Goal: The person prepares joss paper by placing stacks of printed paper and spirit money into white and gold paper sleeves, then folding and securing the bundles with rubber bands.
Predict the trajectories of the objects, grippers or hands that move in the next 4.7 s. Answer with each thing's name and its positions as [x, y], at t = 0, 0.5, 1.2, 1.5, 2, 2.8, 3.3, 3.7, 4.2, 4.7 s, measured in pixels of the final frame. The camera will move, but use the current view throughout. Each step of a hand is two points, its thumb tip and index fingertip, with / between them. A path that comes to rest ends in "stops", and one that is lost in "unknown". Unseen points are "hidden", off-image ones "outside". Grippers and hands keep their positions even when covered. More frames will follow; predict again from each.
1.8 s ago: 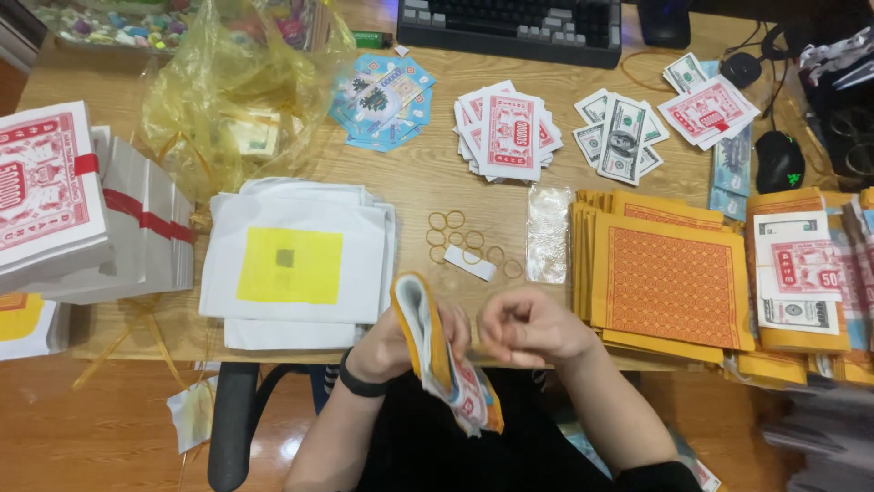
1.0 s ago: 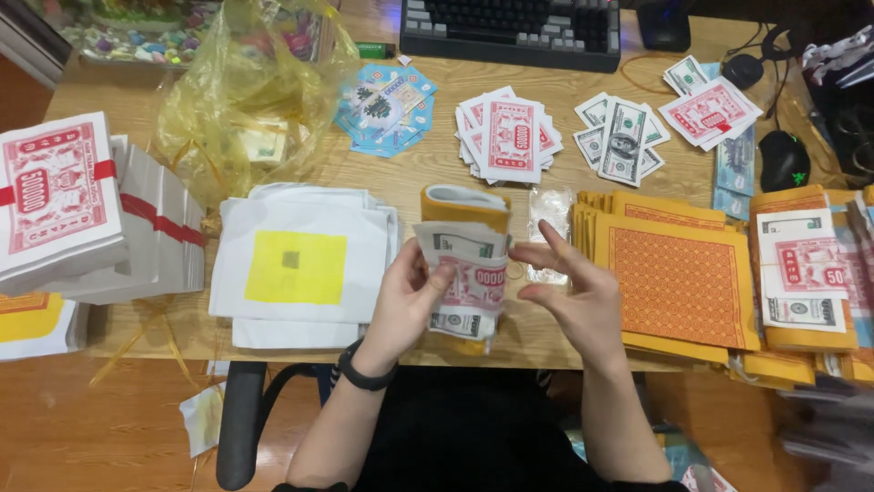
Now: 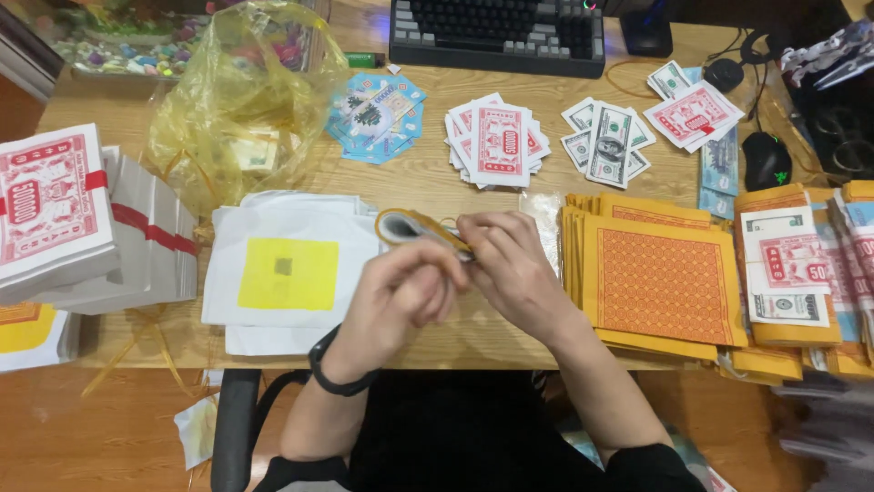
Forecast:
banded joss paper bundle: [426, 239] [518, 230] [492, 203] [486, 220] [482, 241] [512, 225] outside outside outside hidden
left hand: [433, 273]/[469, 279] [418, 224]/[412, 250] [440, 229]/[434, 193] [445, 227]/[433, 189] [455, 224]/[446, 190] [457, 208]/[471, 196] [502, 242]/[512, 232] [514, 263]/[529, 265] [502, 278]/[514, 285] [297, 252]/[303, 251]
right hand: [459, 259]/[457, 225] [518, 242]/[591, 178] [517, 227]/[500, 220] [511, 245]/[494, 245] [494, 242]/[503, 229] [550, 276]/[557, 253] outside outside [767, 312]/[767, 276] [663, 342]/[652, 281]

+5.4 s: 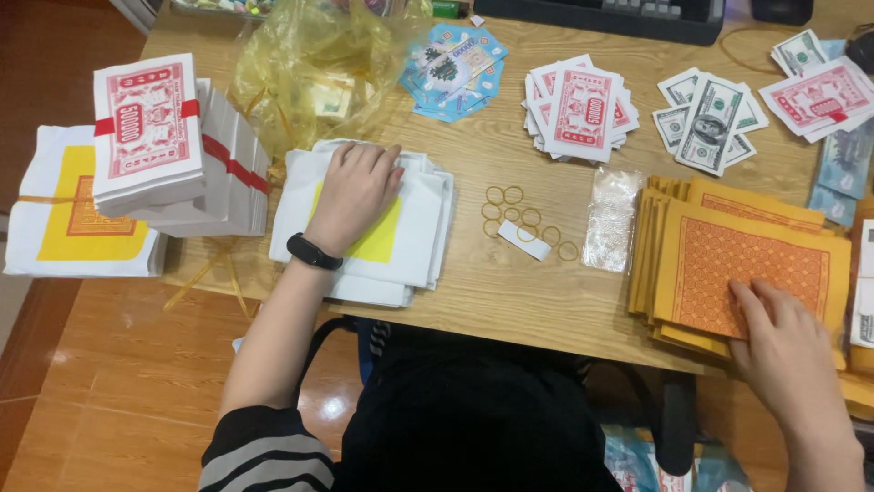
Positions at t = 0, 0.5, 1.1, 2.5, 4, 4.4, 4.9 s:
orange patterned joss paper wrapper: [748, 277] [750, 279] [793, 138] [632, 188] [621, 279] [618, 300] [579, 330]
white joss sheets with yellow square: [352, 221] [349, 222] [525, 261] [601, 223] [598, 320] [626, 334] hidden
left hand: [397, 169]/[397, 147] [386, 193]/[381, 178] [477, 187]/[480, 174] [546, 172]/[517, 131] [516, 264]/[548, 251] [513, 280]/[535, 272] [599, 297]/[612, 298]
right hand: [735, 336]/[736, 285] [733, 339]/[736, 283] [839, 204]/outside [663, 211]/[663, 184] [686, 275]/[663, 254] [696, 283]/[669, 270] [618, 230]/[584, 213]

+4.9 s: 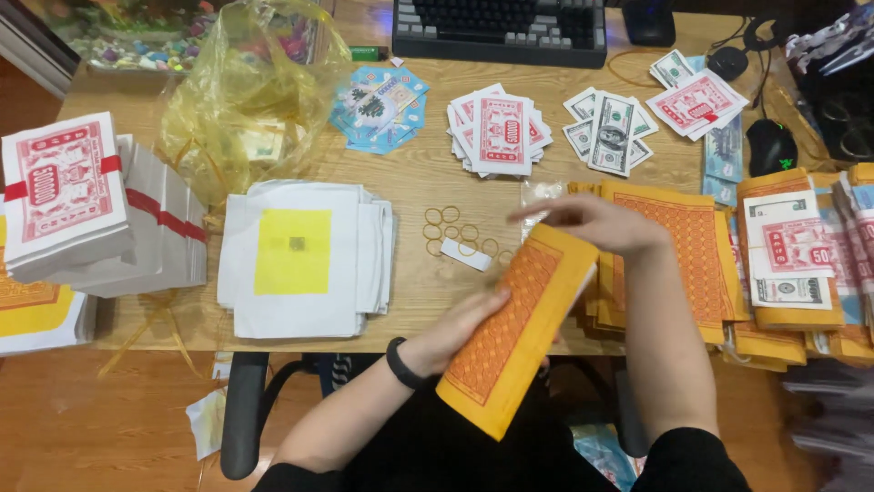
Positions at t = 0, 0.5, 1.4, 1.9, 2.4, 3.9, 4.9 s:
orange patterned joss paper wrapper: [519, 328] [495, 264] [459, 259] [454, 257] [453, 221] [369, 238] [359, 222]
imitation hundred-dollar notes: [610, 133] [610, 133] [622, 127] [630, 132] [450, 190] [360, 236] [351, 229]
blue spirit money notes: [382, 104] [382, 104] [382, 104] [382, 104] [382, 104] [369, 106] [376, 152]
left hand: [528, 293]/[545, 295] [500, 256]/[492, 230] [453, 237]/[459, 224] [447, 236]/[453, 223] [455, 205]/[445, 195] [351, 235]/[350, 227] [343, 221]/[337, 204]
right hand: [540, 232]/[509, 221] [533, 225]/[535, 187] [604, 123]/[624, 121] [639, 126]/[629, 127] [483, 226]/[457, 187] [394, 124]/[367, 94] [375, 153]/[389, 162]

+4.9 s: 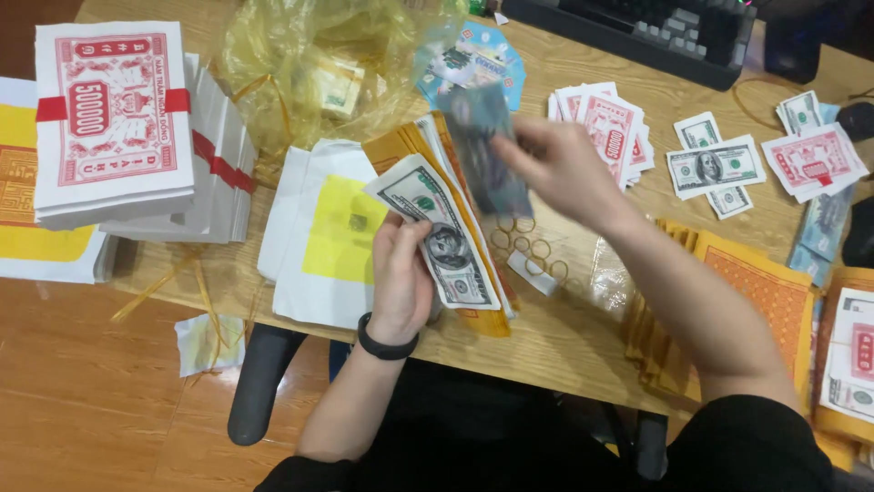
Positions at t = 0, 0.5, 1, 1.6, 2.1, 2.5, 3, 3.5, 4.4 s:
orange patterned joss paper wrapper: [444, 225] [473, 247] [484, 246] [483, 247] [532, 265] [550, 280] [537, 252] [562, 298] [533, 268]
imitation hundred-dollar notes: [440, 238] [461, 258] [472, 257] [476, 251] [533, 265] [553, 281] [542, 262] [563, 306] [536, 269]
blue spirit money notes: [485, 150] [491, 210] [506, 200] [522, 197] hidden hidden hidden hidden hidden
red and white spirit money notes: [606, 135] [606, 135] [610, 132] [641, 126] [583, 262] [598, 279] [589, 253] [591, 316] [592, 268]
left hand: [427, 221]/[422, 197] [450, 231]/[458, 203] [461, 238]/[463, 230] [466, 235]/[471, 209] [518, 247]/[526, 212] [530, 246]/[548, 216] [538, 258]/[521, 214] [560, 294]/[558, 253] [534, 262]/[525, 217]
right hand: [488, 153]/[501, 168] [504, 229]/[479, 234] [569, 133]/[602, 133] [659, 124]/[632, 125] [594, 314]/[555, 282] [611, 334]/[567, 301] [588, 365]/[613, 292] [593, 298]/[622, 233] [517, 351]/[571, 268]

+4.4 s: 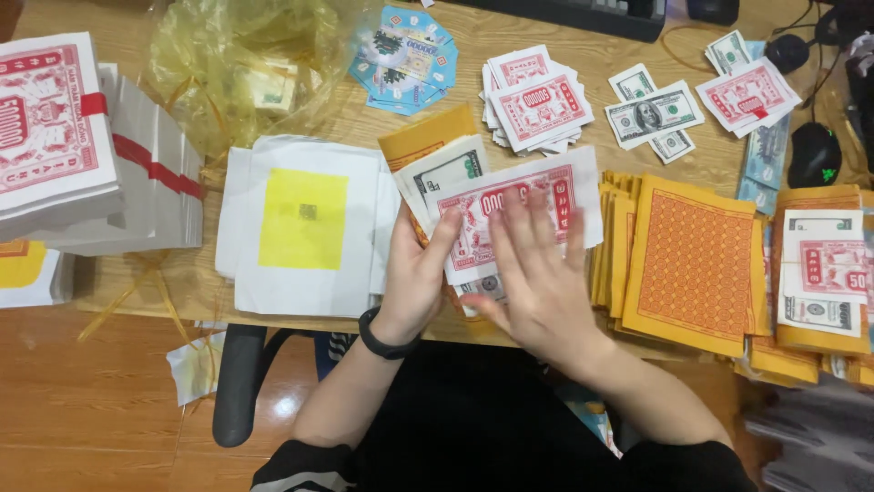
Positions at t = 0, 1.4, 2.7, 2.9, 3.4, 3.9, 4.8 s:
orange patterned joss paper wrapper: [457, 219] [501, 244] [456, 244] [456, 246] [489, 275] [491, 282] [497, 229]
imitation hundred-dollar notes: [460, 219] [506, 259] [455, 248] [455, 250] [485, 284] [487, 292] hidden
red and white spirit money notes: [518, 213] [528, 265] [477, 254] [474, 258] [502, 292] [504, 301] hidden
left hand: [454, 211]/[445, 173] [505, 243]/[494, 210] [435, 229]/[446, 204] [437, 230]/[449, 205] [476, 265]/[489, 246] [475, 276]/[492, 245] [528, 274]/[521, 271]
right hand: [457, 301]/[493, 213] [516, 245]/[516, 219] [498, 237]/[503, 236] [502, 235]/[505, 231] [512, 268]/[505, 254] [535, 258]/[511, 237] [518, 257]/[544, 210]

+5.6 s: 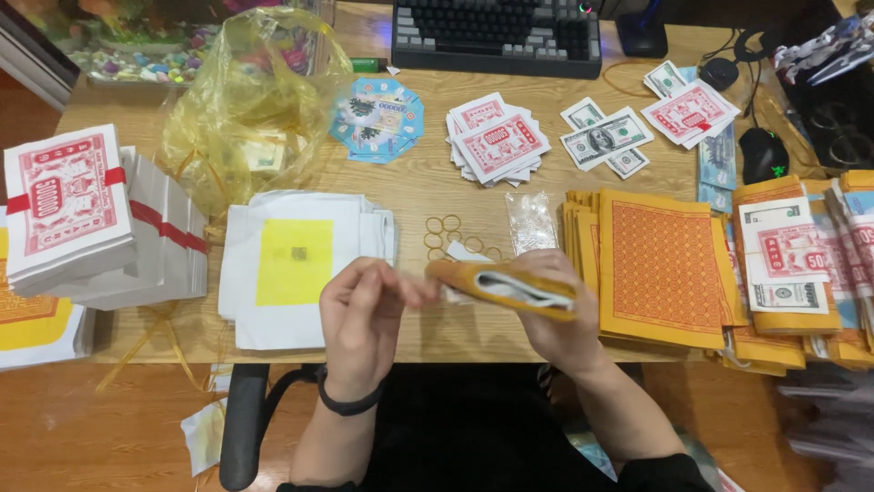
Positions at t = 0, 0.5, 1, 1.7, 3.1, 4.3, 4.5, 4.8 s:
orange patterned joss paper wrapper: [505, 288] [507, 260] [489, 250] [482, 273] outside hidden hidden hidden
imitation hundred-dollar notes: hidden [498, 274] [483, 257] [483, 280] hidden hidden hidden hidden
red and white spirit money notes: hidden [498, 277] [490, 258] [490, 280] outside hidden hidden hidden
left hand: [372, 272]/[396, 284] [459, 278]/[456, 231] [447, 261]/[435, 220] [450, 251]/[467, 246] [507, 282]/[518, 265] [358, 270]/[316, 235] [356, 274]/[318, 246] [324, 268]/[305, 255]
right hand: [506, 285]/[516, 270] [517, 264]/[538, 226] [525, 244]/[506, 248] [513, 291]/[495, 254] outside [694, 251]/[713, 244] [698, 256]/[713, 249] [719, 258]/[725, 247]

